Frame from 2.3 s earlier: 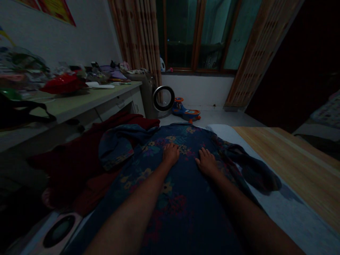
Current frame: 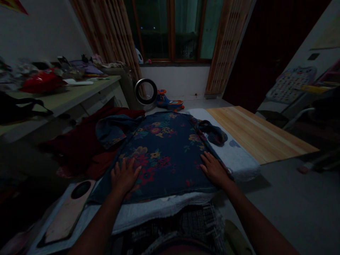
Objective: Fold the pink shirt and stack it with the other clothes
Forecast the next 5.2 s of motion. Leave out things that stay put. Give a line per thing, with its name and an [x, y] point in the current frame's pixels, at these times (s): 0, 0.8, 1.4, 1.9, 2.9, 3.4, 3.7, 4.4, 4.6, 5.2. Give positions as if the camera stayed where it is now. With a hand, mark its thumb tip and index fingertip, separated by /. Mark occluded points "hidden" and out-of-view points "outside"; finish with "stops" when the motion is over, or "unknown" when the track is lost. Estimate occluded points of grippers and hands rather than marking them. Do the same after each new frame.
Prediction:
blue floral denim shirt: [162, 152] [161, 152] [154, 155] [157, 153] [154, 152] [151, 152] stops
left hand: [139, 168]/[132, 159] [177, 166]/[176, 156] [185, 158]/[181, 141] [183, 150]/[182, 144] [150, 133]/[149, 130] [129, 134]/[133, 132] unknown
right hand: [201, 166]/[201, 156] [219, 139]/[225, 134] [198, 152]/[196, 146] [215, 161]/[218, 161] [178, 171]/[181, 168] [175, 172]/[176, 171] [185, 168]/[183, 163] [191, 170]/[185, 162] [187, 174]/[184, 163] [185, 152]/[181, 150]

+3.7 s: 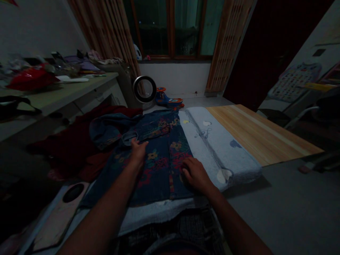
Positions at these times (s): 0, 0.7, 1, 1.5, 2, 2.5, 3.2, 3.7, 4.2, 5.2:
right hand: [183, 171]/[180, 164] [189, 172]/[183, 163] [185, 176]/[182, 165] [183, 153]/[179, 150] [174, 132]/[173, 133] [171, 135]/[170, 130] [168, 137]/[168, 132] [169, 137]/[168, 132] [169, 136]/[168, 131] [176, 129]/[174, 125]

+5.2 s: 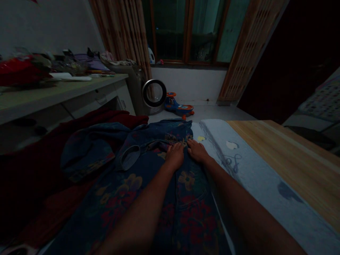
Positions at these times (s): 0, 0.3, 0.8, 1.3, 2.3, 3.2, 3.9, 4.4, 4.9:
blue floral denim shirt: [151, 181] [152, 178] [152, 174] stops
left hand: [182, 153]/[185, 148] [184, 152]/[188, 152] [192, 156]/[191, 148] [192, 157]/[191, 148] unknown
right hand: [188, 149]/[186, 142] [188, 141]/[187, 135] [192, 124]/[192, 120] [192, 120]/[191, 122] [181, 129]/[184, 127] [191, 125]/[190, 123] [189, 123]/[191, 123] [183, 132]/[185, 130] [187, 127]/[186, 127]

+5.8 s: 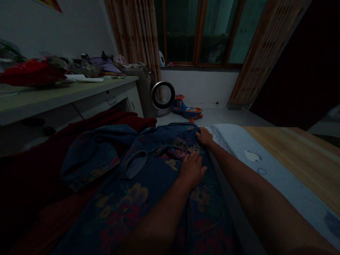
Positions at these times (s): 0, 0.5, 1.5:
blue floral denim shirt: [157, 184] [157, 184] [158, 212]
left hand: [207, 168]/[203, 158] [206, 170]/[201, 157] [199, 167]/[199, 161]
right hand: [196, 134]/[198, 130] [192, 136]/[194, 133] [215, 228]/[211, 198]

